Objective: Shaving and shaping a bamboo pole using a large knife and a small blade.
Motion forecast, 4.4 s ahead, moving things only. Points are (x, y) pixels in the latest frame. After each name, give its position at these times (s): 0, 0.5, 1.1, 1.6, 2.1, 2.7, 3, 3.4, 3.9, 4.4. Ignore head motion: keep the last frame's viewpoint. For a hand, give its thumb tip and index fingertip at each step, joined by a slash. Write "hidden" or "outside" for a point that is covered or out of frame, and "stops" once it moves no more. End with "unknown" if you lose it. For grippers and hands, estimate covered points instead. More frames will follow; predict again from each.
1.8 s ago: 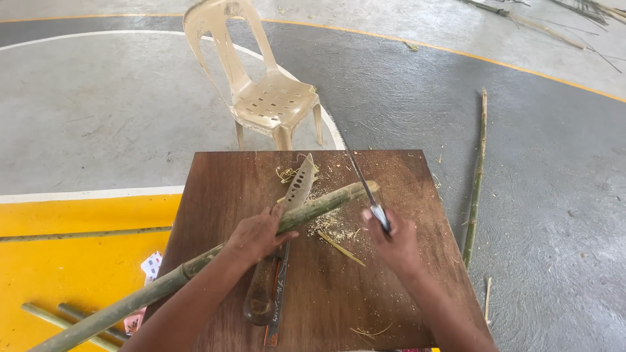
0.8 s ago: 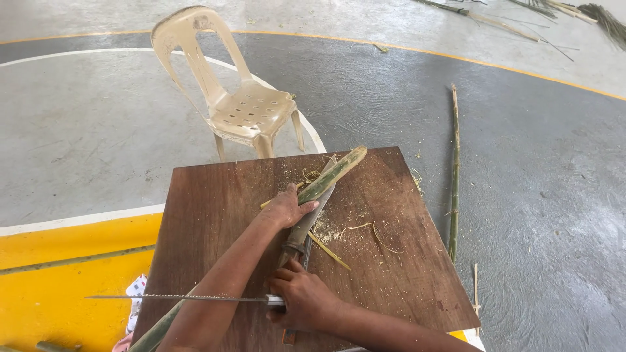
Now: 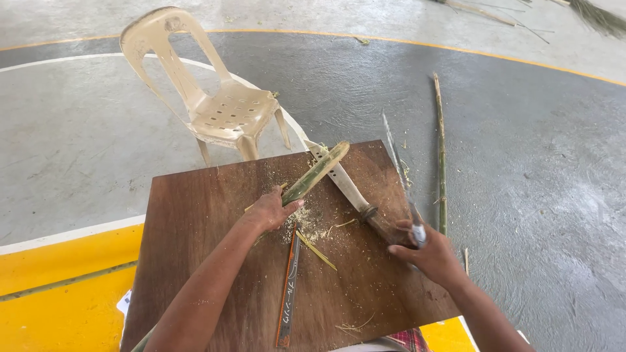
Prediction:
thick green bamboo pole: (240, 246) (262, 251) (242, 255) (223, 264) (199, 278) (224, 265) (223, 263) (223, 259) stops
small hand saw: (409, 200) (365, 167) (403, 156) (395, 150) (387, 152) (403, 224) (384, 226) (383, 225) (384, 231) (398, 246)
machete with perforated blade: (356, 198) (319, 177) stops
left hand: (304, 203)/(278, 188) (322, 217)/(306, 214) (306, 216)/(300, 225) (315, 233)/(300, 217) (321, 244)/(315, 226) (344, 212)/(340, 190) (343, 207)/(338, 189) (351, 194)/(339, 190) stops
right hand: (395, 253)/(397, 229) (357, 208)/(360, 198) (378, 188)/(381, 172) (373, 184)/(377, 187) (370, 179)/(374, 189) (405, 232)/(406, 240) (399, 258)/(402, 240) (396, 264)/(397, 231) (399, 268)/(398, 235) (415, 280)/(414, 251)

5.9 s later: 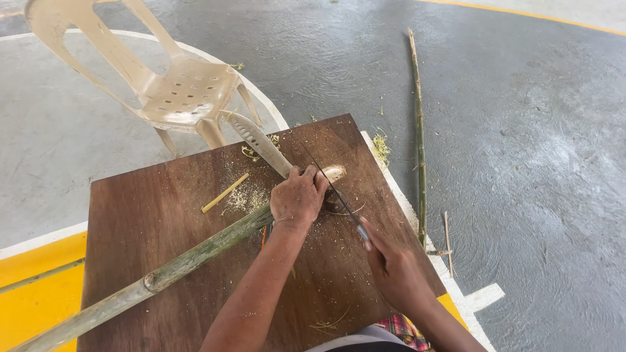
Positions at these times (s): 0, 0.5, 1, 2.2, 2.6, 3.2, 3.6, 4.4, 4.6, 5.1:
small hand saw: (350, 213) (335, 191) (333, 188) (358, 226) (343, 208) (342, 204) (333, 188) (351, 218) (344, 206) (351, 217)
right hand: (370, 248)/(366, 219) (351, 222)/(348, 197) (352, 220)/(348, 195) (376, 265)/(372, 230) (358, 236)/(353, 209) (360, 237)/(356, 210) (349, 220)/(346, 195) (369, 255)/(366, 225) (361, 240)/(358, 211) (370, 256)/(367, 224)

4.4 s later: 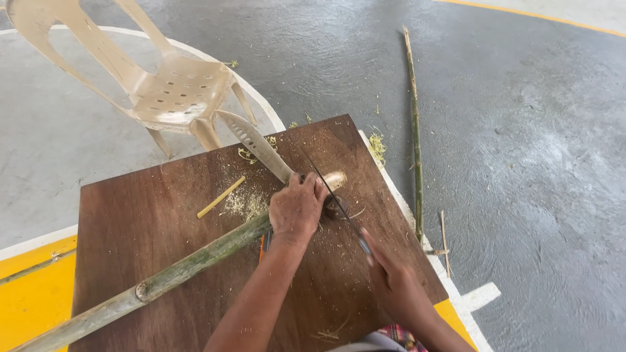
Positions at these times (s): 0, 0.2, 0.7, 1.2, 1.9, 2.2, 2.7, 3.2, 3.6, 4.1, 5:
small hand saw: (350, 222) (343, 210) (351, 222) (358, 230) (326, 194) (352, 233) (349, 228) (346, 219) (326, 194) (327, 196) (361, 243)
right hand: (369, 260)/(365, 229) (361, 244)/(357, 215) (370, 261)/(366, 228) (377, 269)/(372, 239) (343, 227)/(339, 199) (369, 265)/(363, 232) (366, 264)/(363, 233) (361, 255)/(357, 224) (345, 229)/(339, 201) (344, 231)/(337, 204) (375, 279)/(370, 245)

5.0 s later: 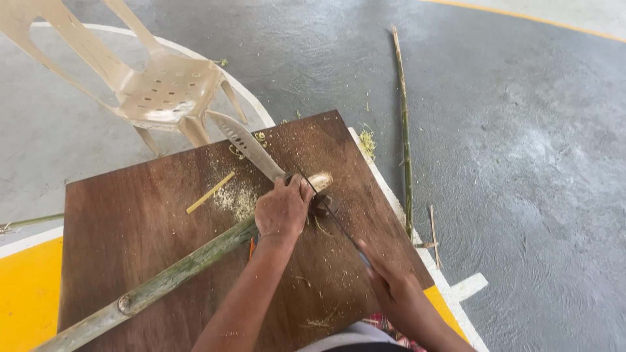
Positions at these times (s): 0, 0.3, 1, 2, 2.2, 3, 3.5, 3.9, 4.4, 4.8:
small hand saw: (349, 236) (320, 200) (346, 240) (326, 212) (347, 237) (312, 189) (313, 194) (337, 228) (347, 240) (338, 230)
right hand: (363, 270)/(358, 237) (336, 235)/(332, 207) (361, 271)/(356, 237) (340, 242)/(333, 212) (362, 272)/(356, 238) (328, 225)/(324, 200) (327, 221)/(322, 196) (350, 258)/(343, 226) (363, 275)/(356, 242) (353, 266)/(345, 231)

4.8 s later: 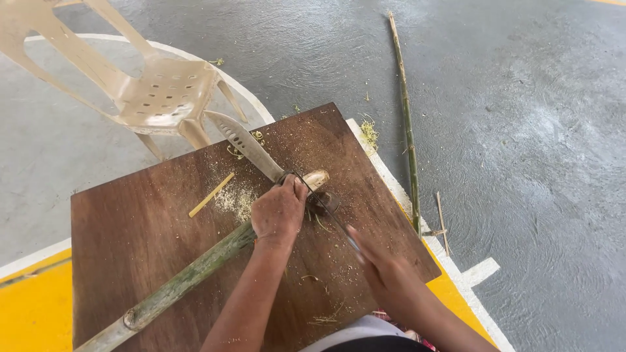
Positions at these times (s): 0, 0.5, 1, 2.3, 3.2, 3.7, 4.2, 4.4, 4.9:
thick green bamboo pole: (186, 278) (185, 279) (186, 280) (182, 286) (192, 289) (183, 284) (173, 280) stops
small hand saw: (339, 224) (325, 211) (319, 202) (320, 205) (326, 207) (319, 204) (315, 202) (316, 203) (330, 226)
left hand: (298, 181)/(289, 188) (300, 182)/(291, 190) (300, 184)/(291, 190) (299, 225)/(291, 215) (307, 202)/(288, 198) (283, 217)/(286, 185) (307, 199)/(291, 199) (303, 192)/(293, 201) (307, 192)/(290, 192)
right hand: (357, 259)/(347, 225) (344, 242)/(336, 213) (334, 229)/(329, 199) (336, 234)/(331, 205) (344, 239)/(338, 212) (337, 234)/(330, 205) (329, 233)/(323, 201) (330, 233)/(324, 201) (350, 264)/(344, 228)

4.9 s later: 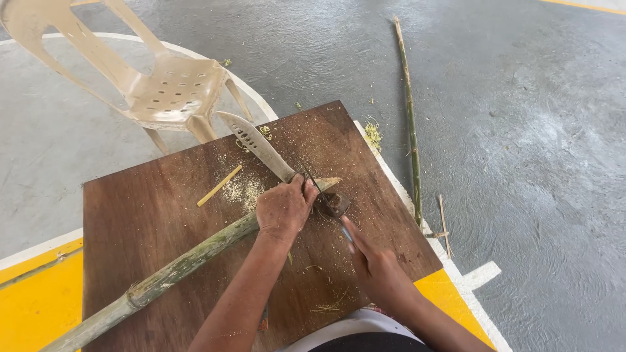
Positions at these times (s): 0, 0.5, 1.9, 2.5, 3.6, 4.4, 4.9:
thick green bamboo pole: (188, 263) (190, 265) (189, 269) (197, 274) (191, 272) stops
small hand saw: (335, 215) (321, 193) (331, 212) (320, 196) (314, 186) (316, 192) (320, 196)
left hand: (313, 182)/(297, 183) (312, 181)/(297, 188) (310, 183)/(294, 192) stops
right hand: (354, 251)/(348, 217) (338, 227)/(333, 196) (346, 243)/(341, 210) (337, 229)/(331, 196) (329, 219)/(323, 190) (329, 216)/(324, 187) (333, 227)/(330, 192)

